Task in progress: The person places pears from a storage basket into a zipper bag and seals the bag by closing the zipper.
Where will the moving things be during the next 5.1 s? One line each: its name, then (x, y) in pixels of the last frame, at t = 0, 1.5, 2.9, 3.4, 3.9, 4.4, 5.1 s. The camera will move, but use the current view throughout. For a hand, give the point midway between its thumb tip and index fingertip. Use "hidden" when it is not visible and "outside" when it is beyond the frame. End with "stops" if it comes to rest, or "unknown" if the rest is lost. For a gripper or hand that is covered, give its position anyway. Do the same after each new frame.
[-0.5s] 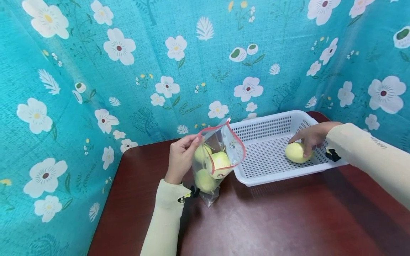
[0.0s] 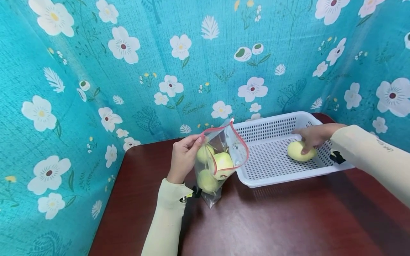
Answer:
yellow-green pear: (299, 151) (289, 146) (275, 147) (273, 148) (274, 149) (271, 144) (263, 138)
right hand: (300, 145) (305, 147) (278, 145) (273, 148) (274, 148) (273, 146) (264, 139)

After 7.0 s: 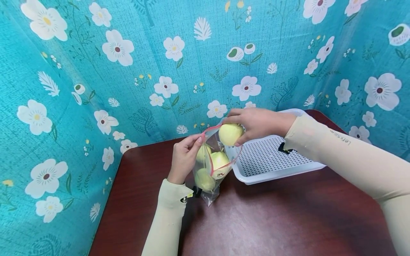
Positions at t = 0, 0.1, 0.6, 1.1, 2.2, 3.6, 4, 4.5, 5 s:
yellow-green pear: (231, 134) (230, 134) (225, 142) (225, 141) hidden hidden hidden hidden hidden
clear Mickey Mouse bag with red zipper: (214, 164) (214, 164) (214, 165) (214, 164) (199, 166) (206, 172) (203, 171) (200, 167) (211, 165)
left hand: (207, 137) (207, 137) (208, 138) (206, 138) (181, 136) (188, 175) (176, 169) (166, 155) (171, 146)
right hand: (231, 137) (231, 135) (237, 135) (246, 139) (210, 142) (233, 137) (239, 138) (241, 141) (250, 137)

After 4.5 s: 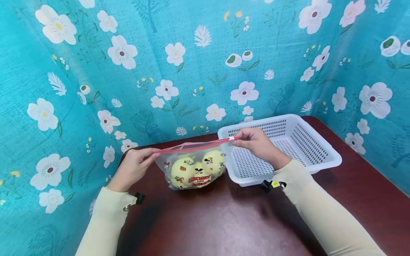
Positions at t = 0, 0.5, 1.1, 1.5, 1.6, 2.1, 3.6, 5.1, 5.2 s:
clear Mickey Mouse bag with red zipper: (195, 166) (206, 165) (204, 164) (206, 163) (207, 163) (210, 165) (217, 165) (213, 164) (213, 164)
left hand: (164, 154) (169, 146) (168, 145) (172, 138) (174, 138) (222, 133) (246, 130) (235, 129) (235, 129)
right hand: (236, 143) (244, 139) (242, 134) (244, 133) (244, 134) (244, 133) (244, 133) (243, 128) (243, 129)

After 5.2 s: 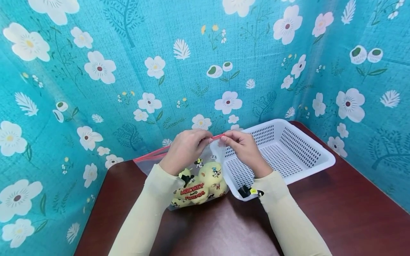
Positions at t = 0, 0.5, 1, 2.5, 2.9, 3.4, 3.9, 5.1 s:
left hand: (216, 140) (218, 142) (218, 142) (210, 141) (208, 142) (206, 143) (207, 143) (204, 147)
right hand: (225, 139) (224, 141) (224, 141) (225, 139) (226, 139) (226, 138) (226, 136) (207, 146)

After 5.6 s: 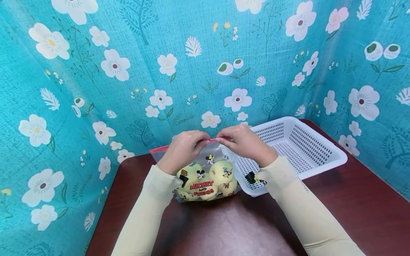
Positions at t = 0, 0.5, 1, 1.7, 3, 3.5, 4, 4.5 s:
left hand: (214, 144) (212, 144) (209, 144) (207, 144) (203, 141) (203, 143) (203, 145) (200, 147)
right hand: (219, 142) (220, 141) (221, 141) (223, 141) (212, 140) (205, 143) stops

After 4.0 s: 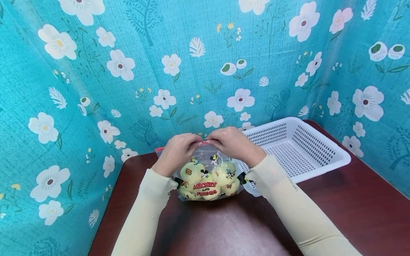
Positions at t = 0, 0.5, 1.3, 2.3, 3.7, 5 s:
left hand: (206, 144) (203, 146) (198, 147) (193, 148) (192, 148) (185, 150)
right hand: (210, 143) (211, 143) (211, 143) (209, 142) (197, 146) (200, 147)

